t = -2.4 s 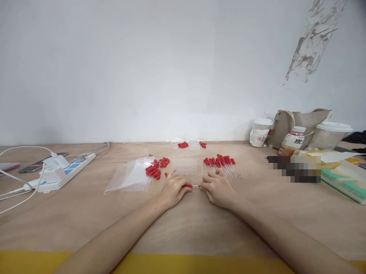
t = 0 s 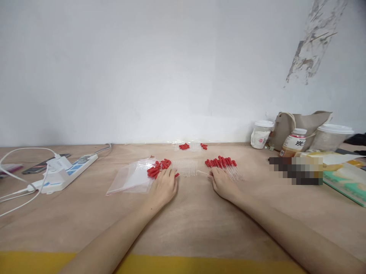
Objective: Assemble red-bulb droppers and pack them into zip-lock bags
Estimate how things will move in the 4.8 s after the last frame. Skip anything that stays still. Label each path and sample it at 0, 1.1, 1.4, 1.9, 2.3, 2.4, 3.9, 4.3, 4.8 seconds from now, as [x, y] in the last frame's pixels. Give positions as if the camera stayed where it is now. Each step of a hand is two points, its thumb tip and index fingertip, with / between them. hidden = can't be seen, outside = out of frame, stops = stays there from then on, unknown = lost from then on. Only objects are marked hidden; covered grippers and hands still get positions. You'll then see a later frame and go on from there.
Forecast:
red rubber bulb: [177, 175] [188, 182] [189, 185] [189, 191] [190, 192] [190, 192] hidden hidden hidden
clear glass dropper tube: [205, 174] [199, 183] [198, 187] [199, 190] [199, 191] [199, 191] hidden hidden hidden
left hand: [175, 179]/[178, 174] [191, 184]/[193, 183] [191, 187]/[194, 189] [193, 192]/[194, 193] [193, 193]/[194, 194] [193, 193]/[194, 194] [170, 164]/[167, 158] [174, 167]/[171, 162] [177, 171]/[176, 165]
right hand: [211, 176]/[210, 176] [204, 188]/[200, 188] [205, 189]/[199, 190] [205, 189]/[201, 193] [201, 190]/[198, 194] [201, 190]/[199, 194] [198, 166]/[201, 168] [200, 167]/[202, 168] [210, 170]/[209, 171]

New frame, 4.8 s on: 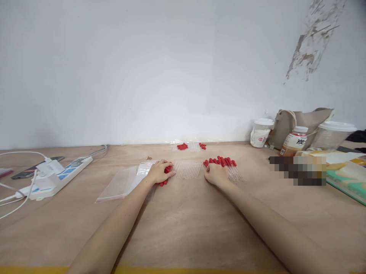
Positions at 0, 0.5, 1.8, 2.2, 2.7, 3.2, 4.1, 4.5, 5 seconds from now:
red rubber bulb: hidden [163, 167] [180, 191] [182, 189] [184, 193] [184, 196] [187, 189] hidden hidden
clear glass dropper tube: hidden hidden [201, 174] [196, 187] [194, 192] [195, 195] [198, 190] hidden hidden
left hand: [175, 173]/[174, 166] [167, 170]/[169, 168] [182, 195]/[180, 191] [185, 193]/[186, 186] [188, 194]/[189, 195] [190, 198]/[190, 198] [187, 198]/[190, 185] [185, 198]/[189, 193] [185, 198]/[189, 193]
right hand: [209, 171]/[208, 172] [211, 175]/[209, 172] [211, 180]/[204, 179] [204, 189]/[200, 191] [201, 192]/[197, 194] [202, 195]/[197, 196] [204, 191]/[205, 195] [219, 166]/[222, 174] [211, 168]/[217, 173]

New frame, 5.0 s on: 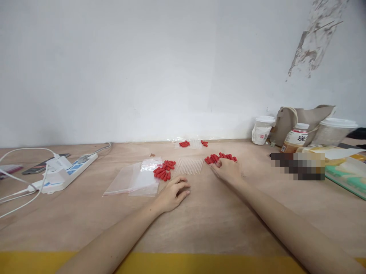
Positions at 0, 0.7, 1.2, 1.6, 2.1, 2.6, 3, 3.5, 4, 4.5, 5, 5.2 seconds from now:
red rubber bulb: hidden hidden hidden hidden hidden [174, 156] [180, 181] [186, 183] [187, 188] [187, 190] [187, 186] [197, 169]
clear glass dropper tube: hidden hidden hidden hidden hidden [213, 168] [203, 174] [197, 183] [196, 188] [196, 190] [194, 186] [206, 174]
left hand: [188, 192]/[192, 187] [179, 175]/[172, 173] [184, 174]/[180, 172] [178, 168]/[175, 168] [176, 162]/[174, 161] [180, 156]/[178, 156] [184, 183]/[182, 183] [188, 184]/[191, 183] [191, 189]/[193, 190] [191, 191]/[191, 193] [190, 189]/[191, 186] [187, 191]/[188, 177]
right hand: [212, 164]/[218, 169] [204, 164]/[206, 165] [205, 164]/[207, 165] [207, 165]/[209, 165] [211, 164]/[214, 172] [217, 171]/[217, 172] [211, 177]/[206, 178] [204, 185]/[201, 186] [203, 185]/[199, 189] [201, 188]/[201, 192] [202, 187]/[201, 190] [212, 175]/[210, 178]

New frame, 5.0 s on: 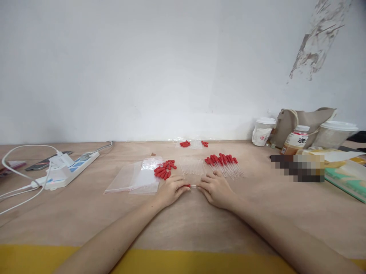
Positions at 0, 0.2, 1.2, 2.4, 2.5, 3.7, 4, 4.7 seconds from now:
red rubber bulb: [187, 186] [197, 169] hidden hidden hidden hidden hidden hidden
clear glass dropper tube: [194, 186] [206, 174] hidden hidden hidden hidden hidden hidden
red rubber bulb: hidden hidden hidden hidden [174, 161] [183, 183] [184, 183] [186, 188]
clear glass dropper tube: hidden hidden hidden [212, 170] [211, 170] [197, 181] [195, 183] [195, 187]
left hand: [190, 189]/[191, 186] [187, 190]/[189, 176] [187, 191]/[193, 186] unknown
right hand: [201, 187]/[201, 190] [212, 176]/[210, 178] [207, 165]/[209, 168] [217, 176]/[217, 178] [217, 175]/[217, 178] [206, 183]/[202, 184] [203, 185]/[200, 186] [203, 187]/[200, 190]

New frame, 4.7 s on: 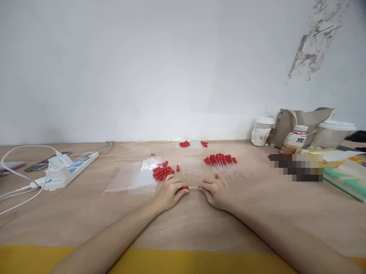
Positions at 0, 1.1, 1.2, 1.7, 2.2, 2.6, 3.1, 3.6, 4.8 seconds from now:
red rubber bulb: [185, 188] [209, 161] hidden hidden hidden hidden hidden hidden hidden
clear glass dropper tube: [194, 187] [215, 167] hidden hidden hidden hidden hidden hidden hidden
red rubber bulb: hidden hidden hidden hidden hidden hidden hidden [183, 180] [186, 187]
clear glass dropper tube: hidden hidden hidden hidden hidden hidden [209, 168] [201, 175] [195, 187]
left hand: [189, 190]/[189, 191] [184, 189]/[187, 182] [183, 190]/[187, 187] [183, 190]/[186, 191] [184, 190]/[186, 190] [168, 165]/[166, 164] [172, 158]/[168, 159] [183, 183]/[185, 182] [191, 189]/[191, 191]
right hand: [202, 187]/[199, 190] [214, 166]/[217, 173] [216, 162]/[219, 169] [211, 163]/[217, 170] [202, 165]/[205, 166] [203, 164]/[206, 166] [213, 172]/[208, 172] [209, 178]/[204, 176] [202, 187]/[199, 191]

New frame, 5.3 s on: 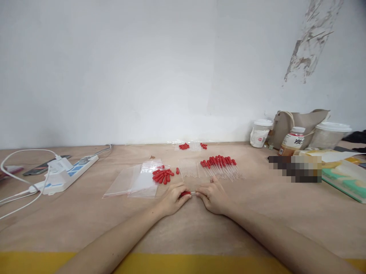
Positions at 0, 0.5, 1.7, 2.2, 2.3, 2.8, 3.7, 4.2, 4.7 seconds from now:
red rubber bulb: [186, 194] [188, 178] hidden hidden hidden hidden hidden hidden hidden
clear glass dropper tube: [195, 193] [197, 182] hidden hidden hidden hidden hidden hidden hidden
red rubber bulb: [178, 170] [178, 170] [178, 170] [177, 169] [177, 169] [187, 191] [189, 189] [190, 192] [188, 195]
clear glass dropper tube: hidden hidden hidden [205, 169] [207, 169] [206, 178] [198, 189] [197, 192] [196, 195]
left hand: [191, 194]/[191, 196] [188, 191]/[188, 177] [173, 181]/[168, 175] [180, 171]/[175, 171] [180, 169]/[175, 172] [183, 192]/[187, 189] [191, 190]/[194, 189] [192, 192]/[193, 196] [193, 196]/[192, 197]
right hand: [199, 193]/[198, 197] [205, 183]/[205, 186] [200, 168]/[202, 170] [209, 171]/[211, 173] [213, 174]/[214, 176] [215, 180]/[207, 177] [204, 190]/[200, 193] [206, 192]/[204, 197] [200, 193]/[199, 199]

